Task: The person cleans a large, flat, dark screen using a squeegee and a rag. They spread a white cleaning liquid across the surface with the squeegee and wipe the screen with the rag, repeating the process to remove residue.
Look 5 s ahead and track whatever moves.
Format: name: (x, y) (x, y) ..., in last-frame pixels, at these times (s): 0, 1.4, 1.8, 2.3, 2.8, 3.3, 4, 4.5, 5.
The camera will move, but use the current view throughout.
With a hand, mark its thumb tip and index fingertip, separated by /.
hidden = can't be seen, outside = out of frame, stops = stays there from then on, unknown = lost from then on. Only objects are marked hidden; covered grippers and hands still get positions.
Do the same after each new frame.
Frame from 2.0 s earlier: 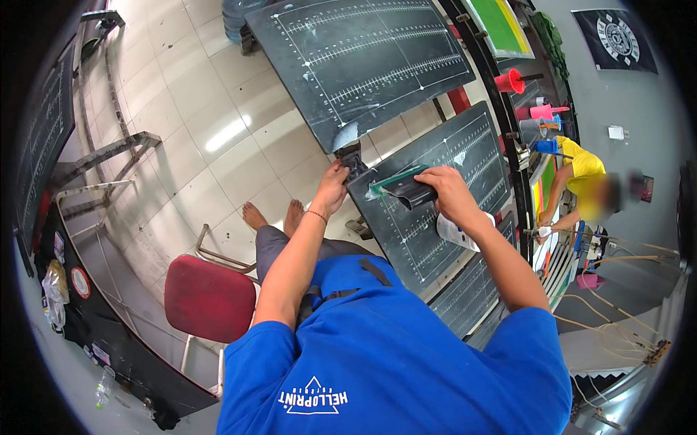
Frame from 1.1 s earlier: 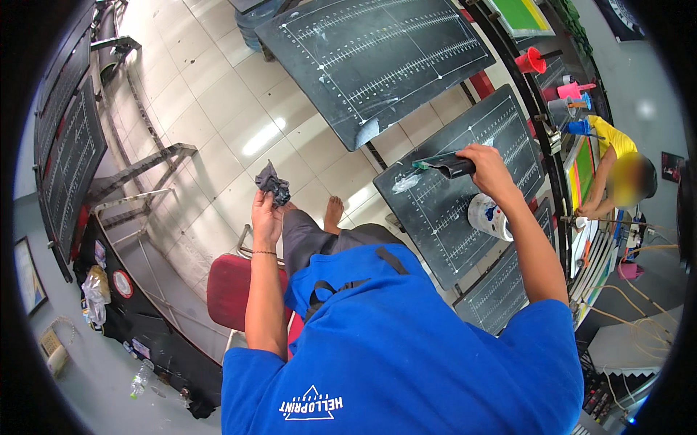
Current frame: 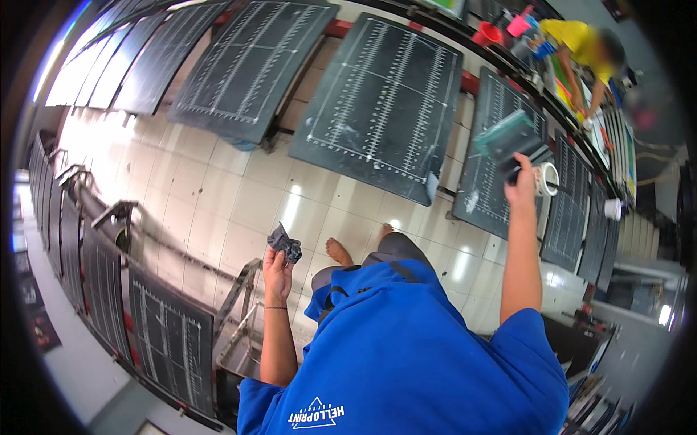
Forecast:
black squeegee with green blade: (512, 145) (370, 124) (508, 171) (501, 202) (379, 163) (414, 89) (392, 162) (341, 98) (336, 154)
crumpled dark gray rag: (284, 244) (251, 150) (231, 145) (266, 138) (252, 152) (249, 150) (234, 156) (215, 150) (210, 161)
left hand: (284, 252)/(283, 240) (244, 150)/(251, 145) (227, 146)/(232, 140) (256, 141)/(262, 135) (246, 153)/(251, 147) (241, 151)/(247, 144) (226, 159)/(232, 153) (208, 154)/(213, 148) (204, 165)/(208, 159)
right hand: (516, 153)/(514, 150) (365, 144)/(377, 149) (495, 189)/(505, 186) (496, 221)/(506, 211) (387, 183)/(387, 163) (426, 104)/(423, 90) (380, 180)/(394, 180) (335, 119)/(346, 115) (346, 177)/(341, 153)

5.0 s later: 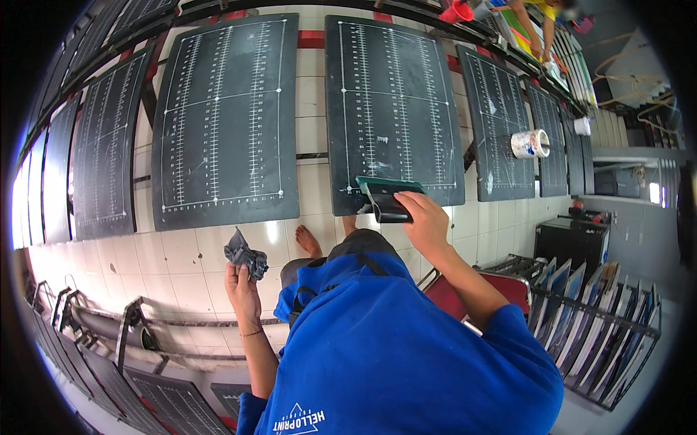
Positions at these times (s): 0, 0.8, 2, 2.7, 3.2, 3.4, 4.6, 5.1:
black squeegee with green blade: (388, 199) (360, 133) (403, 38) (428, 114) (383, 25) (402, 80) (452, 170) (402, 191)
crumpled dark gray rag: (246, 257) (258, 275) (276, 276) (299, 227) (303, 246) (305, 249) (319, 244) (319, 252)
left hand: (244, 265)/(242, 255) (257, 284)/(255, 277) (277, 286)/(275, 279) (299, 237)/(300, 230) (305, 255)/(305, 249) (309, 258)/(307, 252) (319, 254)/(320, 248) (315, 261)/(316, 254)
right hand: (406, 218)/(395, 198) (376, 142)/(366, 129) (421, 45)/(413, 36) (449, 117)/(442, 108) (401, 33)/(395, 28) (416, 82)/(408, 75) (467, 182)/(463, 167) (414, 215)/(417, 206)

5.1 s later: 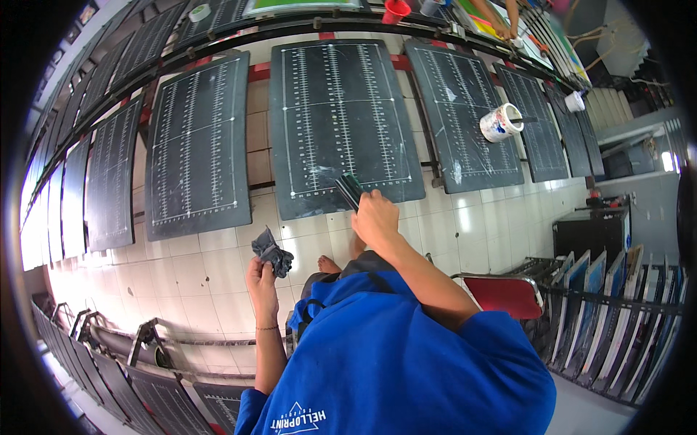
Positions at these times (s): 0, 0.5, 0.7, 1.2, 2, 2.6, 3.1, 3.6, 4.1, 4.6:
black squeegee with green blade: (347, 190) (317, 216) (342, 225) (434, 180) (467, 145) (493, 160) (501, 175) (504, 165) (496, 160) (501, 166)
crumpled dark gray rag: (272, 253) (270, 265) (276, 258) (282, 222) (277, 229) (441, 200) (418, 170) (398, 76) (415, 155) (403, 100)
left hand: (268, 261)/(270, 255) (265, 271)/(265, 264) (272, 264)/(271, 260) (288, 221)/(281, 221) (296, 231)/(291, 228) (445, 221)/(444, 209) (412, 184)/(410, 183) (388, 79)/(388, 80) (411, 169)/(411, 167) (393, 106)/(394, 105)
right hand: (363, 213)/(366, 204) (332, 218)/(322, 209) (363, 221)/(346, 215) (457, 186)/(445, 175) (483, 160)/(477, 151) (503, 175)/(502, 169) (510, 192)/(507, 182) (509, 180)/(509, 171) (502, 176)/(501, 166) (507, 182)/(506, 172)

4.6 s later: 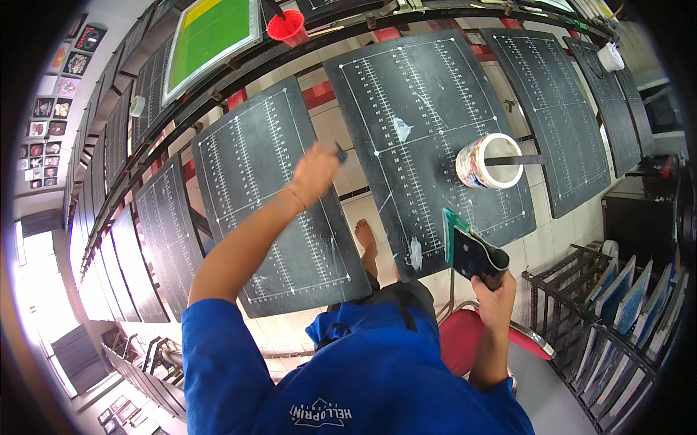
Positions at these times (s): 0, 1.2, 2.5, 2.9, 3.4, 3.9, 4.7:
black squeegee with green blade: (472, 249) (471, 261) (370, 298) (394, 331) (434, 313) (452, 263) (486, 216)
crumpled dark gray rag: (339, 153) (375, 302) (257, 87) (333, 85) (387, 258) (349, 311) (359, 295)
left hand: (325, 170)/(328, 166) (366, 296)/(367, 290) (259, 95)/(262, 96) (328, 92)/(330, 93) (374, 266)/(377, 263) (343, 313)/(345, 309) (347, 302)/(347, 298)
right hand: (475, 279)/(479, 257) (475, 286)/(477, 272) (370, 326)/(386, 304) (387, 358)/(407, 339) (434, 336)/(444, 317) (467, 276)/(467, 258) (496, 226)/(484, 226)

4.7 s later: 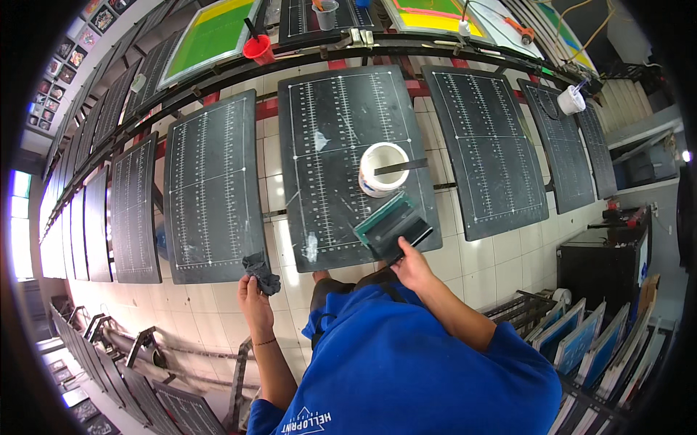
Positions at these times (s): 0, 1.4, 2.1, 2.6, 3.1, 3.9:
crumpled dark gray rag: (261, 274) (292, 298) (330, 332) (346, 342) (324, 317) (326, 330)
long flat metal spatula: (400, 166) (400, 161) (375, 95) (379, 82) (388, 106) (409, 121)
left hand: (250, 278)/(251, 274) (286, 303)/(288, 299) (323, 337)/(324, 335) (342, 346)/(343, 343) (319, 322)/(320, 319) (319, 333)/(319, 329)
right hand: (401, 238)/(392, 239) (407, 147)/(406, 148) (411, 86)/(404, 89) (409, 82)/(402, 80) (428, 132)/(418, 123) (450, 120)/(448, 125)

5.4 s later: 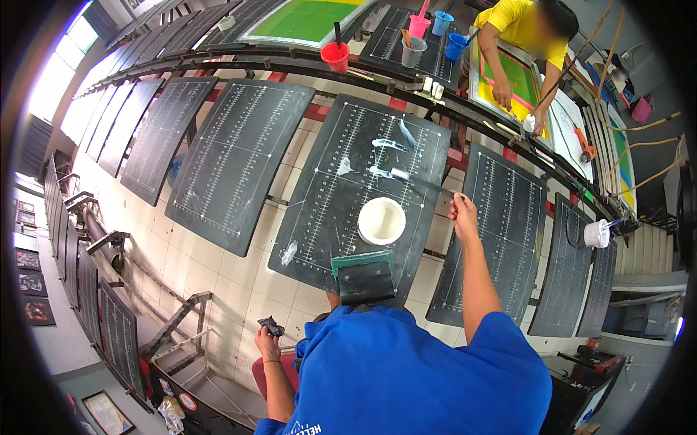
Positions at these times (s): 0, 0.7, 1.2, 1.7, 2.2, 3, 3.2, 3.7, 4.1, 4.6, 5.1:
crumpled dark gray rag: (271, 326) (275, 312) (278, 310) (275, 330) (275, 319) (281, 330) (274, 325) (270, 325) (270, 315) (263, 328) (242, 299)
long flat metal spatula: (423, 183) (449, 203) (391, 224) (433, 204) (380, 153) (384, 152) (387, 197) (425, 222) (412, 216) (422, 196) (445, 205)
left hand: (263, 324)/(265, 323) (269, 310)/(271, 309) (273, 306)/(275, 305) (270, 327)/(272, 325) (270, 317)/(272, 317) (275, 328)/(277, 328) (269, 322)/(271, 322) (265, 322)/(267, 322) (265, 313)/(267, 312) (259, 325)/(260, 324) (237, 300)/(238, 298)
right hand: (454, 194)/(449, 194) (475, 235)/(474, 226) (402, 219)/(404, 218) (480, 199)/(473, 200) (411, 153)/(412, 156) (414, 167)/(410, 162) (424, 199)/(425, 204) (460, 223)/(458, 215) (443, 210)/(442, 211) (454, 208)/(457, 213) (484, 221)/(481, 222)

